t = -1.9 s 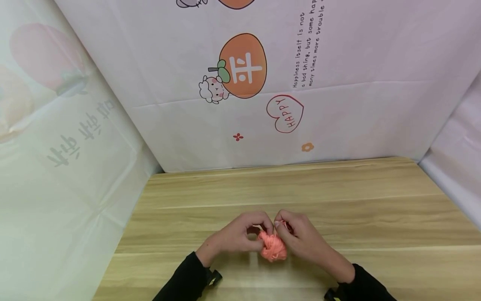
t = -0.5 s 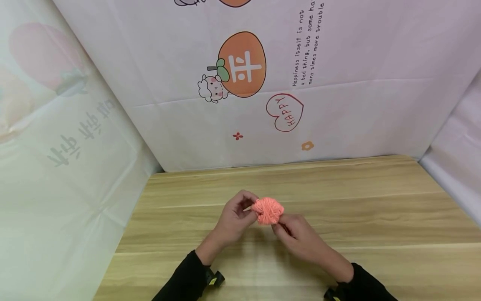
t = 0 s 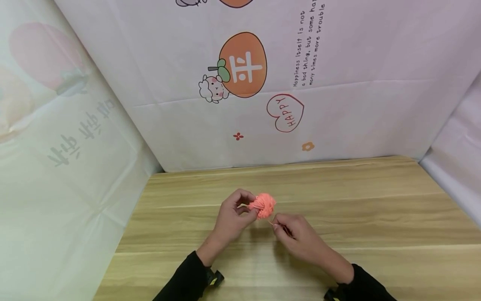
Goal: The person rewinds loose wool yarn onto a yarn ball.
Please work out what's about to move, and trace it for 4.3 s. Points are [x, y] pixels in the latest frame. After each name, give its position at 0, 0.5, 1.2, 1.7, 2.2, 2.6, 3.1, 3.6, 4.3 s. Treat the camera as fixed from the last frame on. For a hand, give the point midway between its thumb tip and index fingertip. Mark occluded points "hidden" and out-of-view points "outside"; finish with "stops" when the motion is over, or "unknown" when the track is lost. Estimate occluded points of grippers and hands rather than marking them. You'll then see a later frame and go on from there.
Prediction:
coral pink yarn ball: [264, 206] [268, 220] [270, 233] [274, 244] [274, 240] [274, 233] [267, 211] [265, 208] [267, 215]
left hand: [261, 206] [267, 218] [268, 229] [271, 235] [270, 233] [268, 226] [260, 209] [260, 206] [264, 213]

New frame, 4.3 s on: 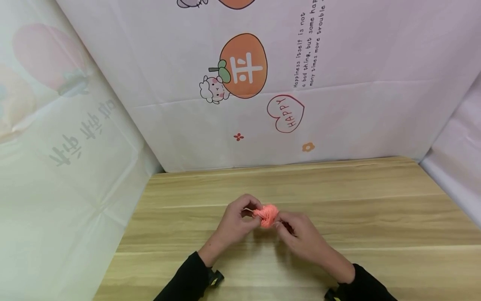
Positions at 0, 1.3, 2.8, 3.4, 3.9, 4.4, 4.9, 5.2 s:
coral pink yarn ball: [268, 216] [275, 244] [267, 213] [265, 207] [267, 211] [269, 221] [270, 231] [272, 234]
left hand: [265, 214] [273, 235] [260, 209] [260, 205] [262, 210] [267, 217] [269, 226] [270, 229]

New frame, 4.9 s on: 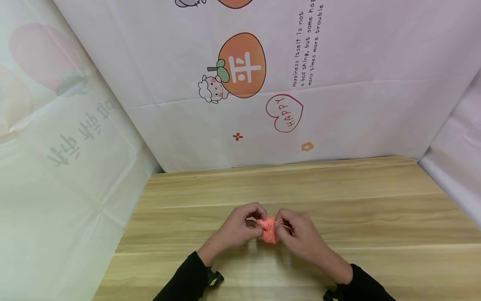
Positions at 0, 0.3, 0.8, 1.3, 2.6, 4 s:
coral pink yarn ball: [269, 230] [271, 233] [272, 238] [274, 243] [267, 216] [266, 223]
left hand: [268, 225] [268, 229] [270, 231] [270, 234] [260, 211] [265, 219]

